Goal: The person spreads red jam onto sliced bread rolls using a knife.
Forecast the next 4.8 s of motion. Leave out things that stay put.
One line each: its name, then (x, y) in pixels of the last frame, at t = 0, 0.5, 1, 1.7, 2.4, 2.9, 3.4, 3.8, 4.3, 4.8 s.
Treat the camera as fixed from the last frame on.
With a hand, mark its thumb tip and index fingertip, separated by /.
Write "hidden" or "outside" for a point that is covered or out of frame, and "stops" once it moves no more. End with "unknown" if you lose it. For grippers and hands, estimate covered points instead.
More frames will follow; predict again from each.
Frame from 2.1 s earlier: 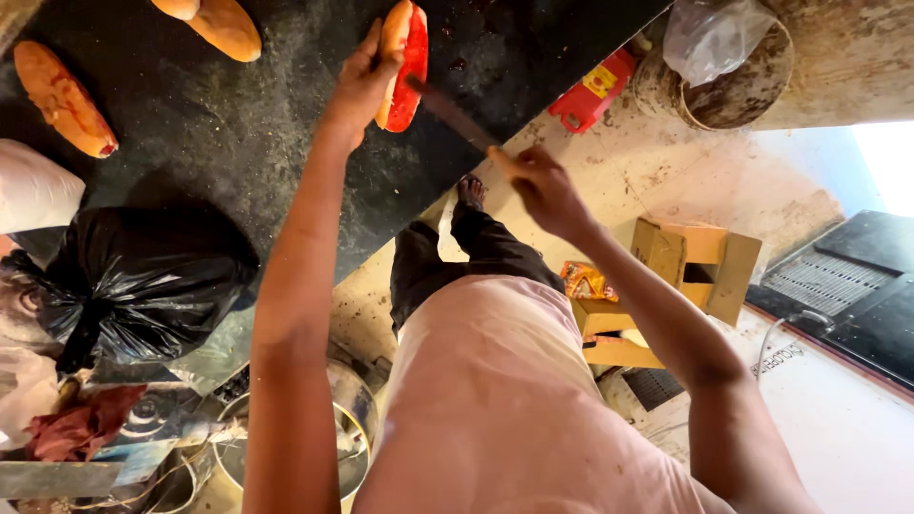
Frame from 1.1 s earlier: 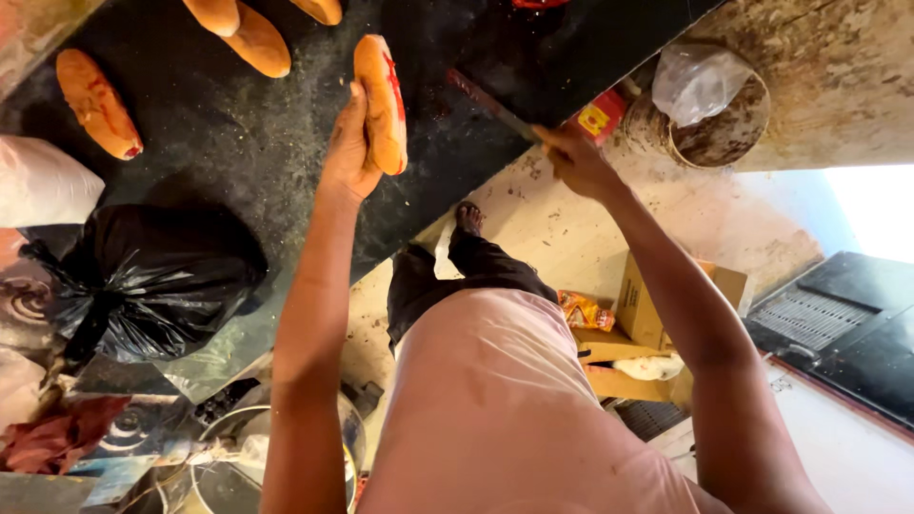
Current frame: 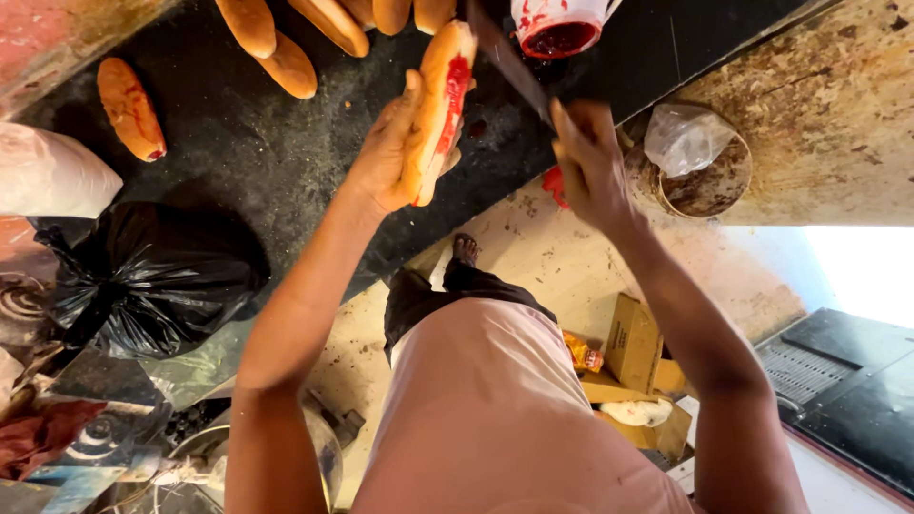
long knife with wooden handle: (550, 114) (488, 182) (488, 170) (553, 99) (523, 132) (511, 129) (528, 166) (470, 200) (504, 163) (531, 212)
sliced bread roll: (440, 114) (408, 64) (423, 84) (427, 111) (423, 138) (419, 143) (389, 119) (351, 106) (189, 121) (199, 110)
left hand: (403, 77)/(459, 91) (370, 26)/(415, 54) (385, 53)/(424, 66) (401, 76)/(437, 92) (395, 104)/(432, 111) (401, 108)/(435, 109) (358, 84)/(396, 98) (307, 77)/(350, 93) (169, 94)/(165, 99) (302, 42)/(204, 7)
right hand: (564, 148)/(553, 114) (500, 197)/(476, 177) (506, 190)/(484, 169) (556, 114)/(521, 99) (538, 168)/(523, 134) (536, 164)/(514, 127) (534, 179)/(504, 162) (477, 207)/(443, 189) (512, 185)/(507, 139) (525, 210)/(543, 177)

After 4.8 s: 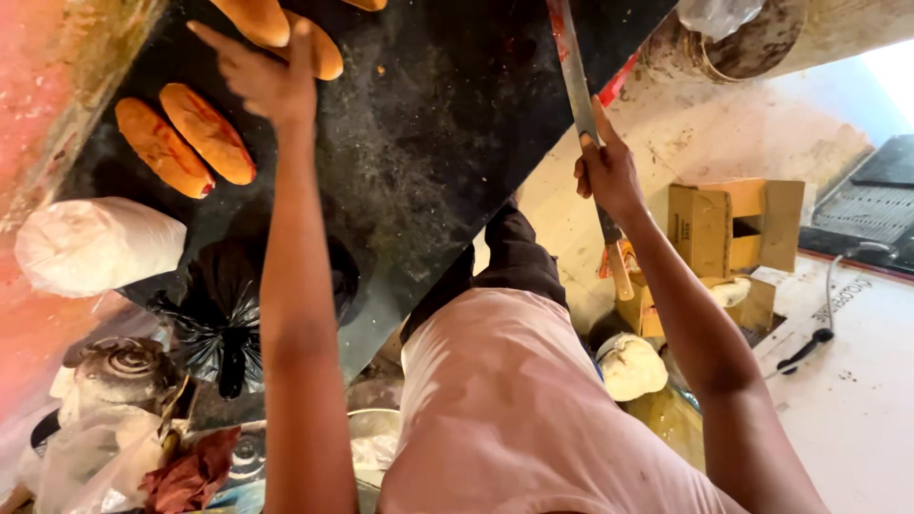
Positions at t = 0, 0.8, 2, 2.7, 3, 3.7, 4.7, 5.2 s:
long knife with wooden handle: (591, 143) (647, 112) (604, 152) (583, 158) (599, 185) (641, 64) (565, 163) (669, 153)
sliced bread roll: (253, 16) (449, 106) (459, 95) (463, 85) (428, 75) (420, 101) (447, 83) (448, 62)
left hand: (298, 29)/(193, 27) (458, 103)/(442, 84) (472, 87)/(420, 69) (451, 77)/(442, 51) (412, 68)/(413, 42) (419, 95)/(394, 62) (431, 82)/(424, 50) (429, 55)/(435, 34)
right hand: (584, 143)/(597, 99) (647, 125)/(653, 80) (613, 161)/(604, 125) (573, 181)/(545, 135) (589, 195)/(549, 169) (643, 73)/(634, 34) (565, 182)/(545, 134) (660, 163)/(624, 135)

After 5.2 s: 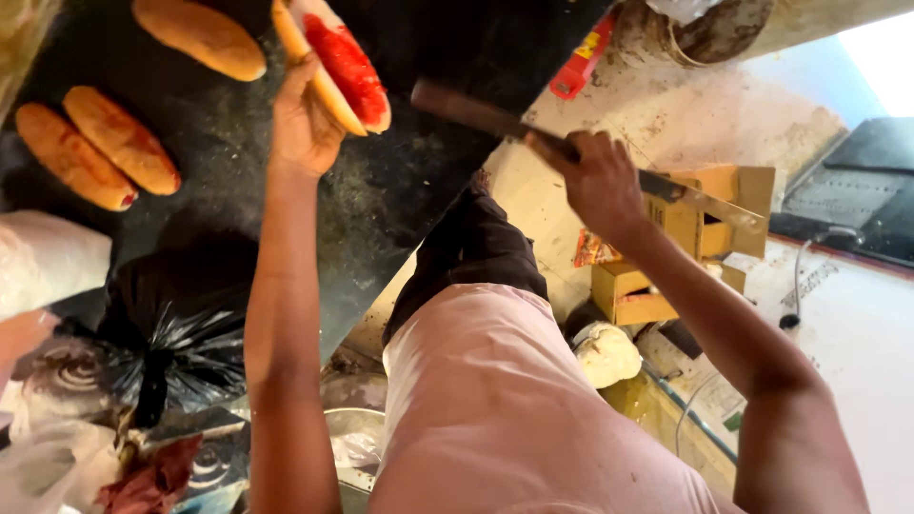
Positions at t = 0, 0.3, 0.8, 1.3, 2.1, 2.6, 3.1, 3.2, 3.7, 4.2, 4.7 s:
long knife with wooden handle: (578, 154) (617, 58) (621, 50) (586, 75) (572, 53) (565, 36) (547, 114) (560, 55) (556, 75) (453, 193) (474, 166)
sliced bread roll: (334, 64) (341, 59) (335, 75) (349, 80) (365, 85) (359, 89) (325, 81) (330, 86) (306, 75) (306, 79) (289, 68)
left hand: (309, 59)/(321, 31) (322, 58)/(315, 20) (325, 72)/(305, 30) (340, 79)/(322, 35) (352, 94)/(337, 31) (333, 100)/(333, 38) (293, 86)/(310, 52) (293, 91)/(309, 52) (271, 77)/(292, 44) (258, 96)/(281, 56) (214, 70)/(269, 30)
right hand: (571, 165)/(531, 137) (616, 62)/(606, 31) (596, 18)/outside (586, 80)/(575, 43) (541, 71)/(505, 60) (537, 59)/(497, 52) (519, 127)/(470, 121) (515, 84)/(469, 79) (521, 100)/(466, 95) (435, 192)/(414, 153) (498, 204)/(476, 176)

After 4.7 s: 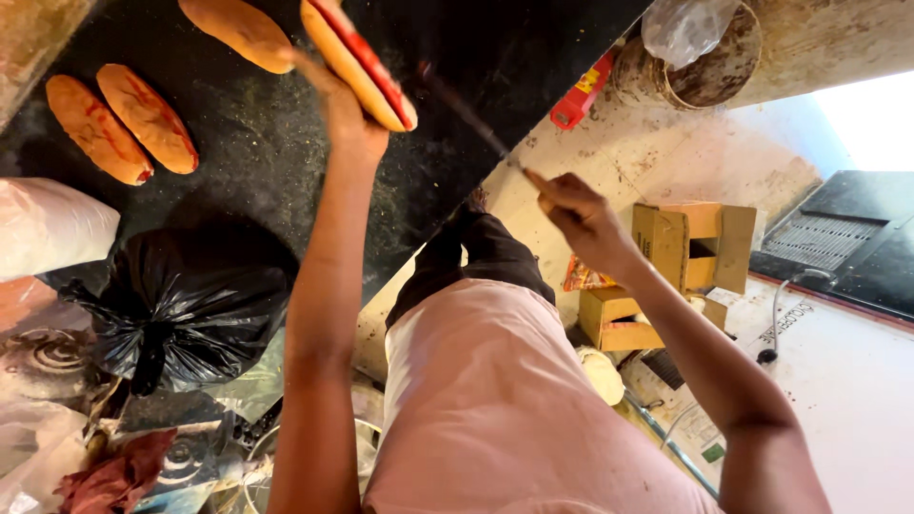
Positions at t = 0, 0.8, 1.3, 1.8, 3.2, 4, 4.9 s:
long knife with wooden handle: (526, 171) (491, 105) (484, 101) (608, 92) (407, 118) (441, 8) (453, 64)
sliced bread roll: (358, 61) (427, 122) (387, 122) (323, 148) (347, 161) (340, 67) (375, 27)
left hand: (292, 53)/(344, 25) (380, 86)/(442, 91) (334, 86)/(406, 64) (277, 134)/(316, 121) (294, 133)/(367, 125) (308, 24)/(346, 3) outside
right hand: (544, 209)/(527, 180) (520, 148)/(494, 111) (516, 119)/(493, 103) (608, 100)/(600, 63) (444, 149)/(411, 123) (481, 44)/outside (473, 103)/(444, 66)

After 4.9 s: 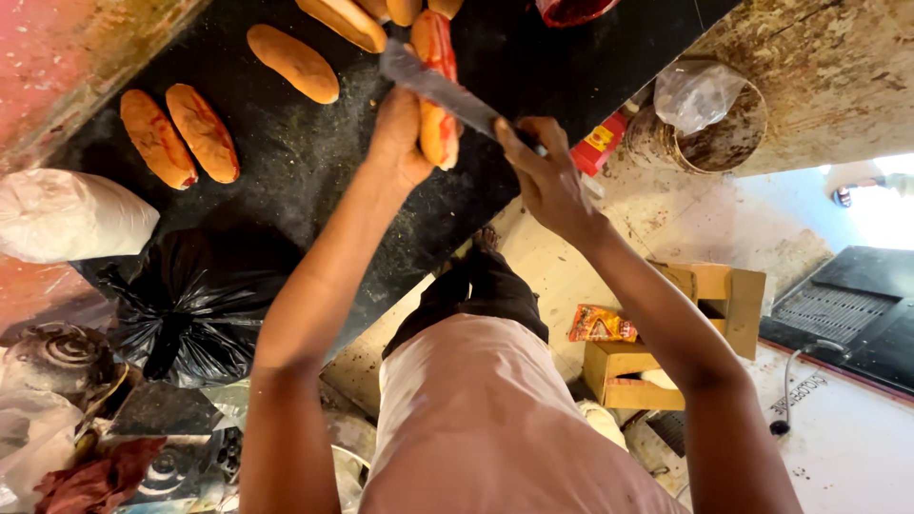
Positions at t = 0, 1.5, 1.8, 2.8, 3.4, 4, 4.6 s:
long knife with wooden handle: (503, 128) (540, 108) (584, 109) (427, 124) (486, 114) (504, 134) (454, 123)
sliced bread roll: (436, 90) (392, 141) (385, 152) (381, 109) (202, 80) (200, 87) (200, 87)
sliced bread roll: (293, 63) (293, 63) (293, 63) (293, 63) (293, 63) (293, 63) (387, 113)
left hand: (407, 52)/(441, 65) (363, 108)/(387, 104) (363, 119)/(381, 116) (321, 93)/(346, 77) (160, 52)/(149, 61) (261, 33)/(174, 45) (370, 111)/(370, 88)
right hand: (515, 162)/(496, 130) (551, 131)/(526, 97) (590, 151)/(584, 109) (458, 141)/(415, 122) (510, 159)/(486, 117) (507, 153)/(508, 114) (450, 147)/(452, 86)

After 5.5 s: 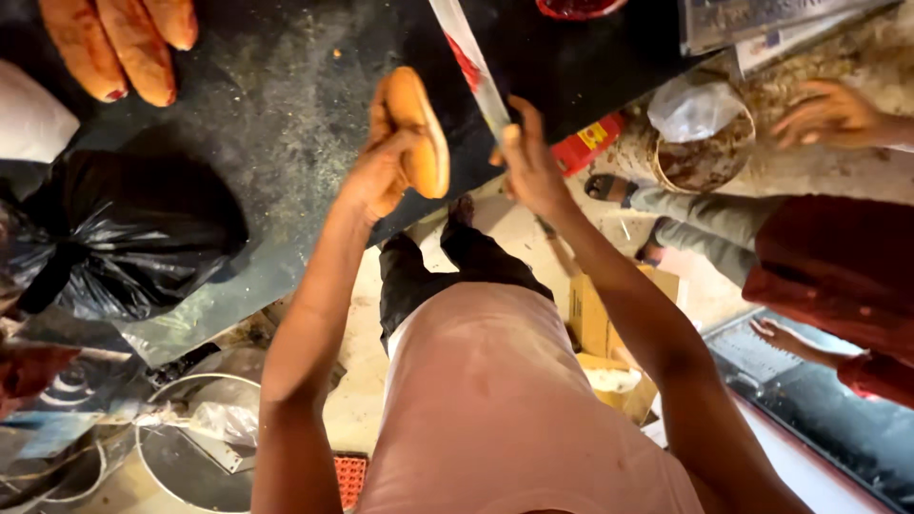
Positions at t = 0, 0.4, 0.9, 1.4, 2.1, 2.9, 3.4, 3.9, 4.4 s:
long knife with wooden handle: (503, 131) (620, 117) (601, 130) (603, 135) (518, 172) (590, 115) (548, 188) (575, 200) (572, 152)
sliced bread roll: (417, 131) (396, 121) (399, 118) (422, 95) (421, 106) (412, 98) (408, 100) (404, 94) (382, 99)
left hand: (422, 137)/(394, 77) (404, 121)/(364, 76) (411, 117)/(363, 68) (439, 90)/(392, 39) (424, 94)/(391, 56) (411, 94)/(395, 46) (406, 95)/(395, 48) (401, 89)/(389, 40) (381, 93)/(352, 50)
right hand: (504, 140)/(517, 101) (618, 126)/(627, 77) (598, 118)/(604, 83) (598, 115)/(601, 79) (518, 173)/(507, 137) (545, 122)/(504, 110) (528, 186)/(491, 165) (565, 206)/(530, 183) (574, 162)/(578, 128)

